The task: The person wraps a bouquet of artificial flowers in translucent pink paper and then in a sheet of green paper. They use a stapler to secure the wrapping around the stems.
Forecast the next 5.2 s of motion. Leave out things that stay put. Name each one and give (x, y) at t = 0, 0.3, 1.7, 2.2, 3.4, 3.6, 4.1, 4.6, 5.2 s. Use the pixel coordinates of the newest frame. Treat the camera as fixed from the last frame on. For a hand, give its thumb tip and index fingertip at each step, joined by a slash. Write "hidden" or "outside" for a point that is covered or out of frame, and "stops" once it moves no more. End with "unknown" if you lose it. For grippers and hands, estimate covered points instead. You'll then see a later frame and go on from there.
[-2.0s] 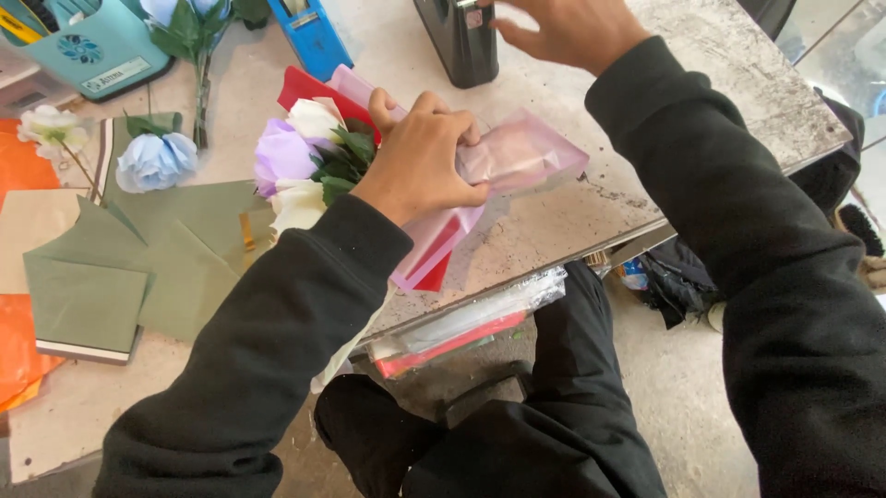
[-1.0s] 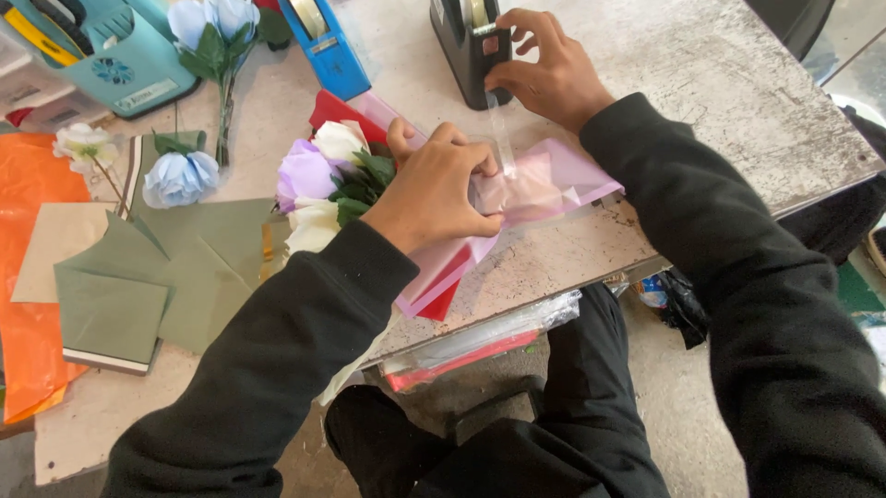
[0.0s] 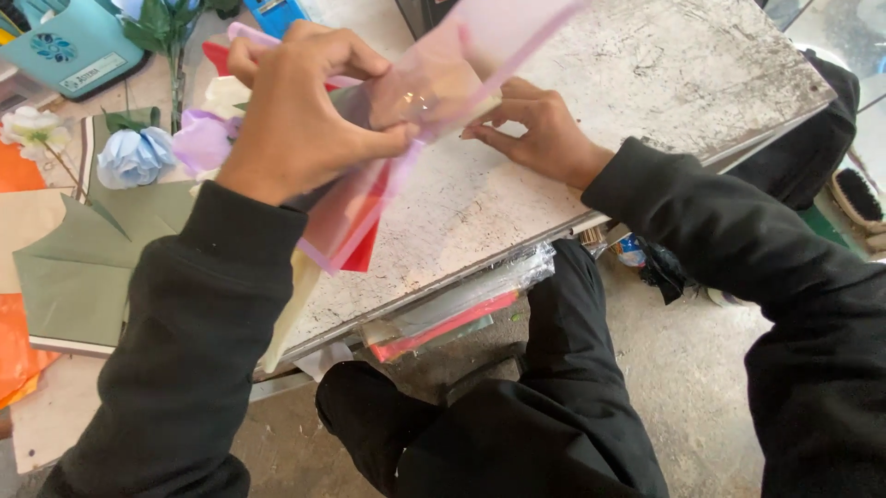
flower bouquet wrapped in pink paper: (346, 125) (349, 126) (381, 136) (372, 140) (388, 135) (387, 135) (381, 173) (390, 181) (376, 191)
strip of clear tape: (460, 127) (457, 145) (471, 214) (471, 179) (486, 169) hidden hidden hidden hidden
left hand: (414, 141)/(381, 91) (415, 133)/(378, 92) (464, 151)/(430, 113) (450, 161)/(422, 121) (475, 170)/(458, 118) (468, 177)/(459, 131) (457, 224)/(471, 188) (456, 255)/(458, 187) (338, 273)/(331, 267)
right hand: (470, 136)/(469, 125) (462, 167)/(467, 162) (488, 222)/(505, 212) (488, 191)/(486, 189) (522, 187)/(493, 165) (570, 188)/(567, 178) (487, 241)/(498, 209) (454, 256)/(478, 186) (457, 248)/(463, 186)

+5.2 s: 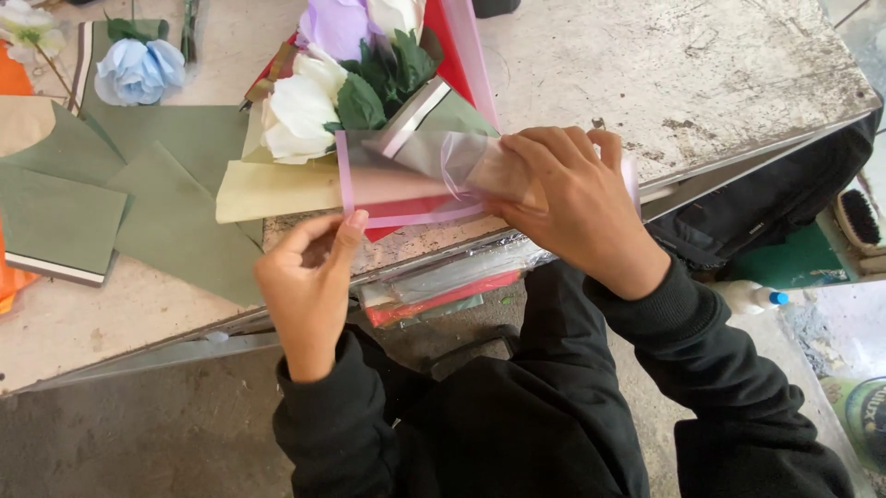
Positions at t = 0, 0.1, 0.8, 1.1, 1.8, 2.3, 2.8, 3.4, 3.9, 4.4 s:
left hand: (364, 218)/(353, 213) (356, 214)/(354, 214) (303, 196)/(310, 195) (320, 175)/(313, 180) (323, 154)/(328, 204) (329, 209)/(340, 197) (340, 201)/(346, 230) (306, 251)/(340, 285) (513, 265)/(517, 238) (522, 234)/(532, 210)
right hand: (487, 209)/(505, 144) (486, 211)/(505, 143) (485, 215)/(504, 147) (483, 210)/(500, 147) (482, 209)/(500, 148) (481, 209)/(500, 149) (482, 213)/(500, 149) (488, 230)/(512, 133) (647, 176)/(637, 163) (605, 225)/(601, 201)

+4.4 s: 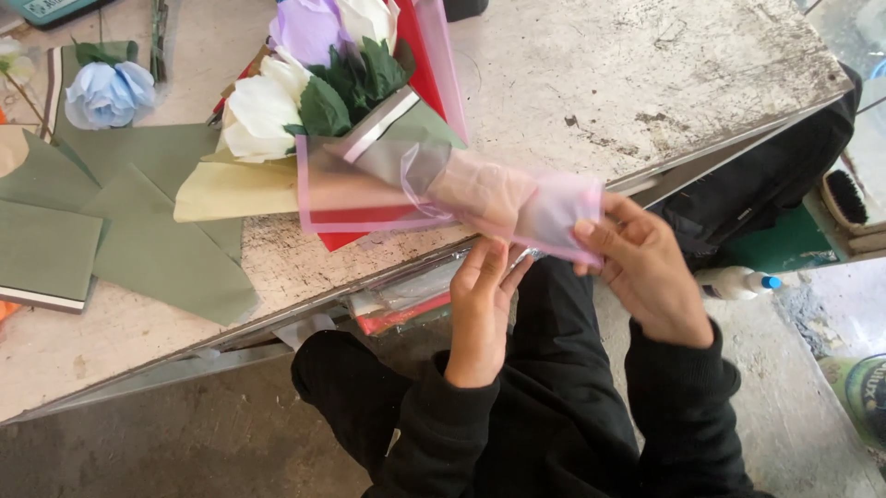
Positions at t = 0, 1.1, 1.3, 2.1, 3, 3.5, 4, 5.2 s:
flower bouquet wrapped in pink paper: (385, 141) (389, 174) (389, 177) (376, 185) (327, 193) (337, 196) (385, 204) (460, 183)
left hand: (498, 237)/(509, 212) (459, 271)/(449, 252) (445, 269)/(455, 253) (438, 257)/(443, 261) (435, 287)/(411, 274) (437, 293)/(411, 273) (459, 316)/(436, 292) (497, 328)/(449, 337)
right hand: (581, 224)/(577, 200) (519, 318)/(506, 332) (516, 320)/(506, 339) (516, 317)/(510, 323) (476, 363)/(476, 365) (463, 385)/(456, 374) (521, 337)/(503, 308) (387, 356)/(349, 304)

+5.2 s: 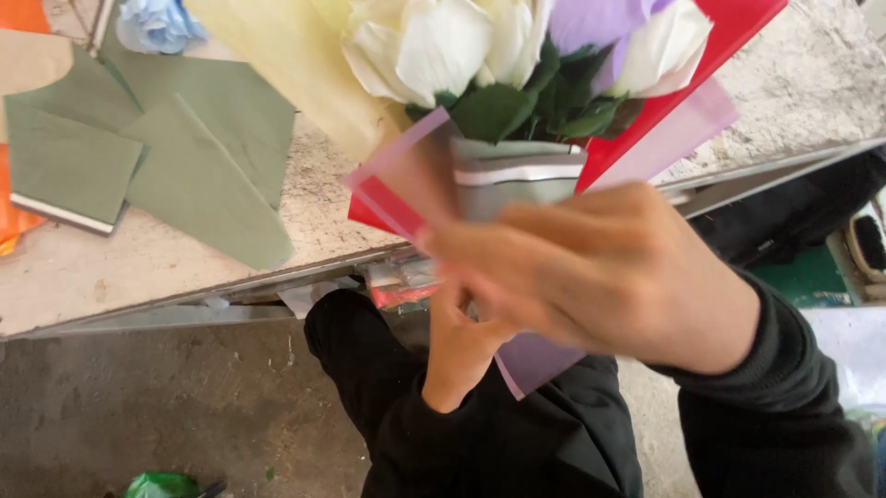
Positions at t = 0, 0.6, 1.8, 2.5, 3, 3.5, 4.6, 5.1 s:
flower bouquet wrapped in pink paper: (512, 159) (441, 96) stops
green paper sheet with white border: (72, 167) (72, 167) (52, 151) (234, 228) (487, 336) (445, 391) (521, 325) (539, 320)
left hand: (533, 307)/(482, 310) (458, 169)/(470, 181) (16, 185)/(37, 186) unknown
right hand: (464, 300)/(437, 239) (550, 303)/(544, 270) (651, 252)/(642, 249) (672, 294)/(660, 291) unknown

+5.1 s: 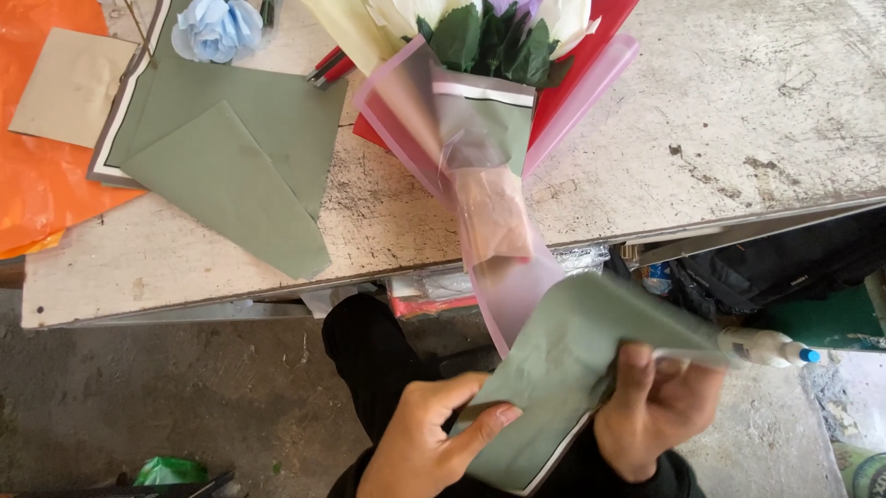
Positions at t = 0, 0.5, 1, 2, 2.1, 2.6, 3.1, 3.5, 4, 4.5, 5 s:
green paper sheet with white border: (574, 360) (551, 219) (541, 205) (557, 201) (553, 200) (545, 201) (600, 185) (690, 144) (600, 170) (598, 164) (582, 165)
left hand: (513, 410)/(511, 414) (478, 284)/(453, 240) (473, 263)/(445, 217) (477, 241)/(527, 235) (480, 244)/(524, 234) (449, 249)/(507, 227) (475, 230)/(495, 202) (495, 238)/(541, 198) (593, 240)/(534, 303) (585, 244)/(540, 303) (581, 252)/(536, 303)
right hand: (640, 346)/(675, 319) (607, 144)/(627, 141) (599, 124)/(613, 118) (606, 132)/(618, 126) (606, 133)/(616, 125) (605, 132)/(613, 123) (639, 115)/(625, 80) (689, 83)/(673, 49) (613, 78)/(614, 70) (643, 70)/(698, 41) (558, 195)/(586, 162)

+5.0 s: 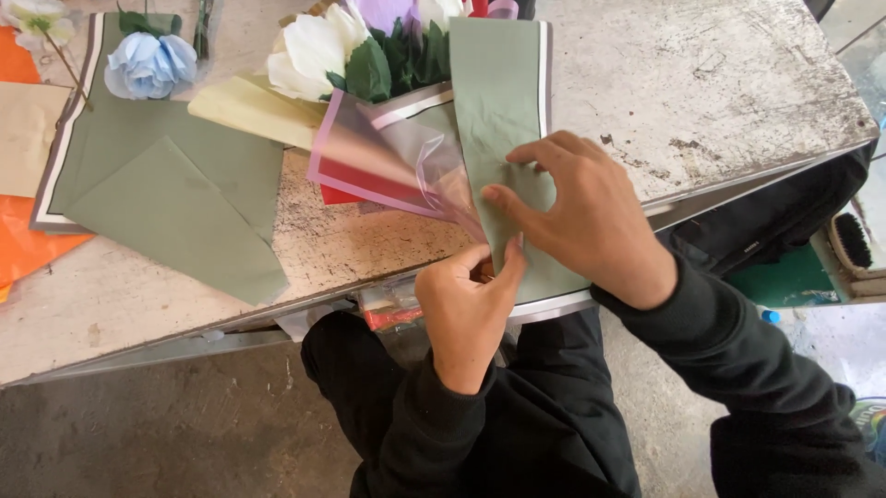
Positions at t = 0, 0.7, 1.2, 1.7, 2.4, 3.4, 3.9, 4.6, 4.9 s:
green paper sheet with white border: (507, 163) (504, 167) (497, 169) (497, 169) (490, 169) (494, 168) (497, 174) (489, 163) (491, 164)
left hand: (517, 244)/(481, 298) (515, 249)/(480, 302) (512, 253)/(479, 305) (512, 255)/(477, 307) (519, 259)/(480, 314) (396, 387)/(337, 404) (381, 368)/(383, 344) (441, 359)/(450, 331) (411, 349)/(443, 310)
right hand: (489, 194)/(514, 160) (484, 224)/(509, 171) (487, 209)/(504, 177) (479, 222)/(503, 179) (476, 220)/(501, 178) (464, 221)/(500, 183) (470, 227)/(503, 188) (474, 210)/(496, 181) (468, 213)/(498, 181)

